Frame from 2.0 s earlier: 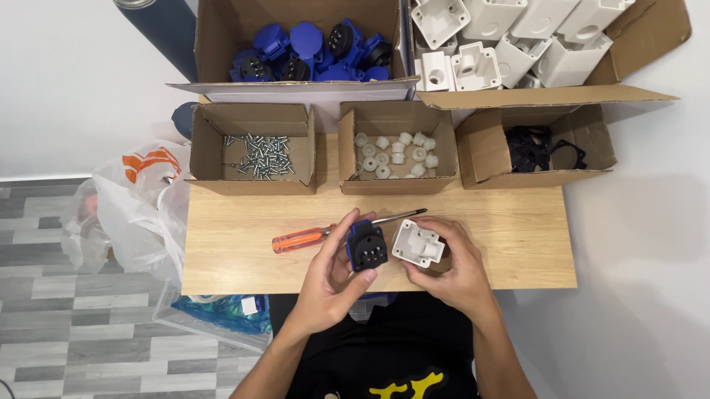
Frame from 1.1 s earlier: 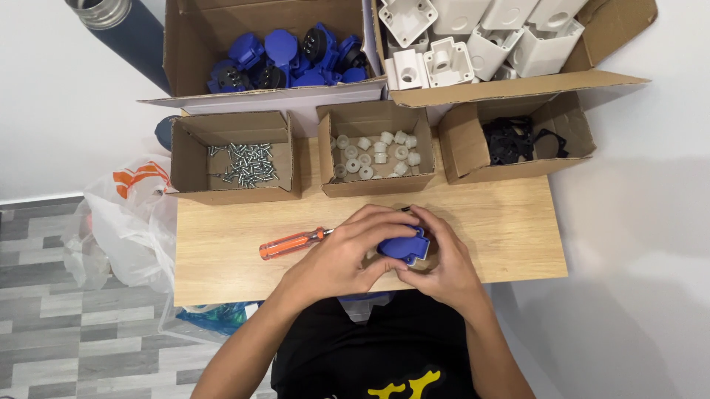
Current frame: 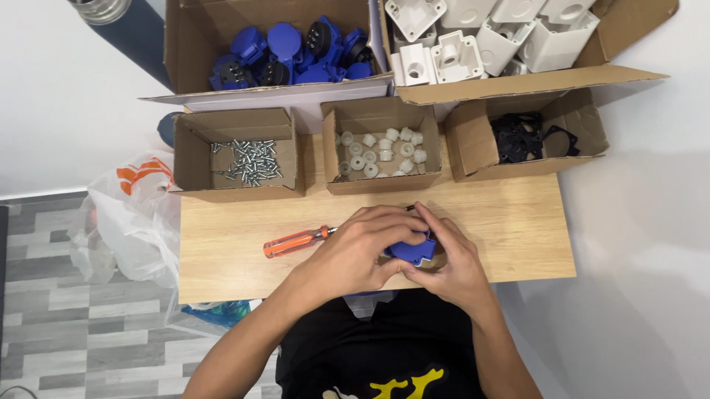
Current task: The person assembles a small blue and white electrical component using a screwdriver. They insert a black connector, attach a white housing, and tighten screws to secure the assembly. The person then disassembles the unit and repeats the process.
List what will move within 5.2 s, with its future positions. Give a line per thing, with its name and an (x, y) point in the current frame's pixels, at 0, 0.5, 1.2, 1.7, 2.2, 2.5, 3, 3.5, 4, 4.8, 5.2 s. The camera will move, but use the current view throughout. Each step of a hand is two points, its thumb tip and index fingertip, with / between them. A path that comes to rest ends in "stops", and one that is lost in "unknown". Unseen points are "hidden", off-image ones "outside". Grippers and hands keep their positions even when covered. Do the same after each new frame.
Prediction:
blue socket with black connector: (412, 248) (409, 245) (373, 249) (354, 262) (352, 265) (350, 269) (348, 269) (345, 271) (351, 293) (363, 315) (390, 318)
white plastic housing: (419, 259) (407, 253) (372, 257) (353, 268) (348, 269) (349, 271) (349, 270) (349, 271) (362, 272) (372, 294) (380, 284)
white plastic cable gland: hidden hidden hidden (372, 153) (397, 189) (397, 246) (377, 262) (374, 266) (386, 281) hidden hidden
left hand: (416, 273)/(421, 242) (407, 274)/(415, 246) (377, 279)/(372, 255) (361, 284)/(358, 260) (361, 284)/(352, 260) (361, 285)/(350, 261) (360, 285)/(345, 261) (356, 286)/(343, 260) (357, 302)/(347, 290) (364, 330)/(362, 317) (393, 324)/(394, 332)
right hand: (403, 266)/(417, 201) (401, 285)/(411, 203) (373, 155)/(364, 143) (382, 154)/(369, 144) (392, 211)/(389, 183) (398, 265)/(397, 239) (378, 272)/(376, 258) (371, 274)/(370, 267) (386, 293)/(386, 275) (397, 323)/(403, 300) (414, 264)/(404, 303)

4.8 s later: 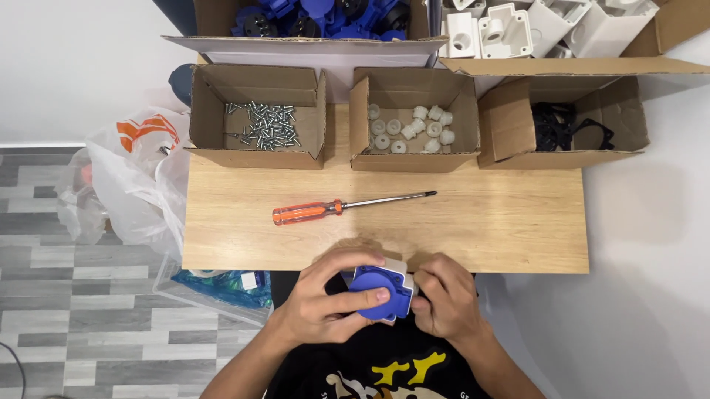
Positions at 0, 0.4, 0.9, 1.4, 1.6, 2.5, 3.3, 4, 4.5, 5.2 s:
blue socket with black connector: (379, 295) (404, 300) (384, 292) (384, 286) (379, 280) (369, 247) stops
white plastic housing: (390, 274) (397, 265) (392, 268) (391, 260) (385, 254) (367, 246) stops
orange-handled screwdriver: (337, 207) (337, 207) (337, 207) (337, 207) (337, 207) (337, 207) (290, 213) (179, 103) (235, 107) (159, 159)
left hand: (385, 310)/(386, 296) (412, 305)/(417, 314) (393, 311)/(392, 291) (389, 297)/(392, 292) (387, 290)/(381, 282) (333, 243)/(322, 211) (239, 231)/(239, 215) (96, 107)/(14, 57) (208, 107)/(178, 75) (13, 215)/outside
right hand: (416, 305)/(419, 283) (434, 247)/(418, 285) (424, 302)/(417, 268) (420, 252)/(414, 275) (411, 243)/(413, 273) (418, 219)/(423, 248) (416, 224)/(429, 247) (415, 226)/(426, 246) (413, 228)/(424, 246) (414, 227)/(418, 236)

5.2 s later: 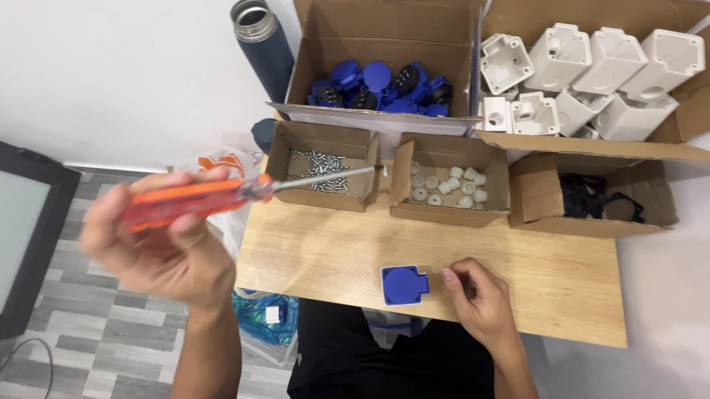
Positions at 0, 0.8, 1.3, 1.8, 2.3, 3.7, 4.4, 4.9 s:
blue socket with black connector: (404, 285) (404, 285) (404, 285) (404, 285) (404, 285) (404, 285) (416, 256) (432, 252)
white plastic housing: (401, 287) (401, 287) (401, 287) (401, 287) (401, 287) (401, 287) (410, 259) (425, 257)
orange-handled screwdriver: (262, 187) (363, 280) (355, 285) (354, 286) (358, 293) (332, 296) (275, 276) (358, 257)
small silver screw: (384, 170) (464, 279) (471, 281) (474, 286) (474, 288) (470, 297) (406, 267) (422, 264)
left hand: (178, 214)/(123, 196) (305, 293)/(278, 272) (295, 298)/(270, 278) (295, 297)/(270, 277) (302, 308)/(274, 288) (318, 305)/(255, 285) (256, 281)/(169, 270) (353, 268)/(300, 236)
right hand: (447, 273)/(450, 282) (455, 290)/(458, 271) (476, 284)/(480, 281) (473, 292)/(477, 288) (472, 293)/(475, 288) (464, 312)/(467, 294) (409, 286)/(418, 242) (412, 272)/(438, 229)

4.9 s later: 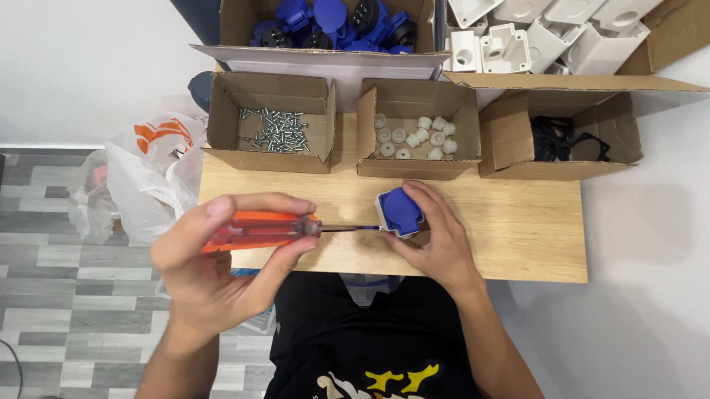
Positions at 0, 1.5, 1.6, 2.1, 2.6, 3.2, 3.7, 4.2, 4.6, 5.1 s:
blue socket with black connector: (401, 212) (408, 226) (408, 227) (410, 230) (410, 229) (410, 227) hidden hidden hidden hidden
white plastic housing: (394, 217) (408, 235) (408, 235) hidden hidden (408, 236) hidden hidden hidden hidden
orange-handled screwdriver: (309, 227) (414, 160) (425, 164) (433, 180) (450, 191) (435, 130) (447, 179) hidden hidden hidden
left hand: (308, 240)/(227, 210) (444, 182)/(422, 197) (397, 192)/(426, 216) (448, 265)/(464, 205) (351, 221)/(422, 240) (483, 196)/(458, 136) (365, 241)/(431, 226) (385, 262)/(471, 207) (387, 219)/(414, 208) (356, 263)/(410, 284)
right hand: (381, 234)/(405, 187) (385, 235)/(407, 215) (388, 235)/(411, 217) (392, 238)/(407, 186) (393, 239)/(414, 229) (389, 237)/(409, 205) (397, 240)/(420, 237) (395, 238)/(414, 219) (399, 240)/(417, 223) (396, 238)/(412, 206)

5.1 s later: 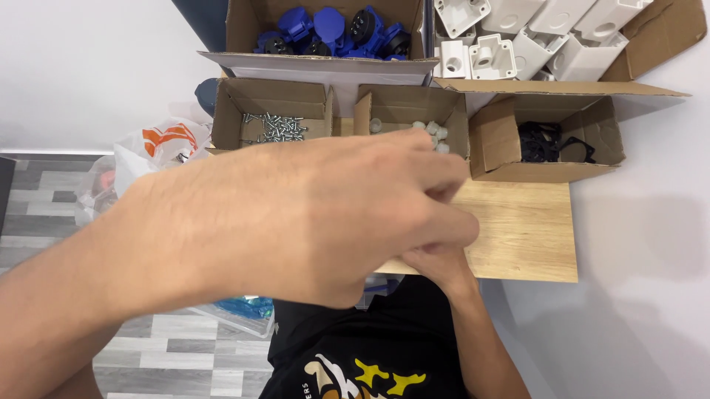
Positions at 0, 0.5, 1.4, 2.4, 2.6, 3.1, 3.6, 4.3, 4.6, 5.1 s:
orange-handled screwdriver: hidden hidden (426, 193) (434, 201) (428, 202) (430, 190) (425, 184) (424, 188) (423, 201) (423, 210)
left hand: (344, 244)/(394, 262) (377, 209)/(404, 205) (443, 211)/(461, 158) (451, 240)/(451, 169) (433, 215)/(448, 161) (437, 221)/(452, 170) (438, 238)/(451, 177) (433, 232)/(444, 167) (395, 205)/(447, 177) (407, 194)/(469, 197)
right hand: (391, 236)/(406, 204) (390, 238)/(411, 233) (394, 238)/(405, 227) (386, 235)/(402, 214) (385, 233)/(403, 204) (392, 235)/(403, 216) (383, 226)/(395, 200) (386, 231)/(400, 211) (389, 233)/(402, 215) (387, 238)/(404, 226)

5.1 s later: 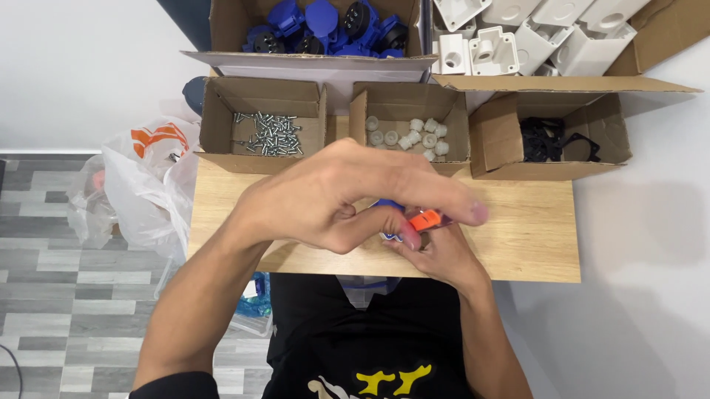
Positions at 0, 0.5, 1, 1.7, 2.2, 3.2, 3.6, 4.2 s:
orange-handled screwdriver: (422, 221) (423, 224) (208, 151) (222, 100) (231, 105) (225, 104) (189, 104) (160, 140)
left hand: (405, 201)/(471, 209) (398, 231)/(466, 251) (157, 172)/(18, 152) (238, 104)/(170, 76) (245, 109)/(190, 83) (232, 106)/(164, 81) (196, 104)/(89, 102) (139, 137)/outside
right hand: (385, 239)/(403, 228) (389, 242)/(398, 219) (384, 245)/(389, 196) stops

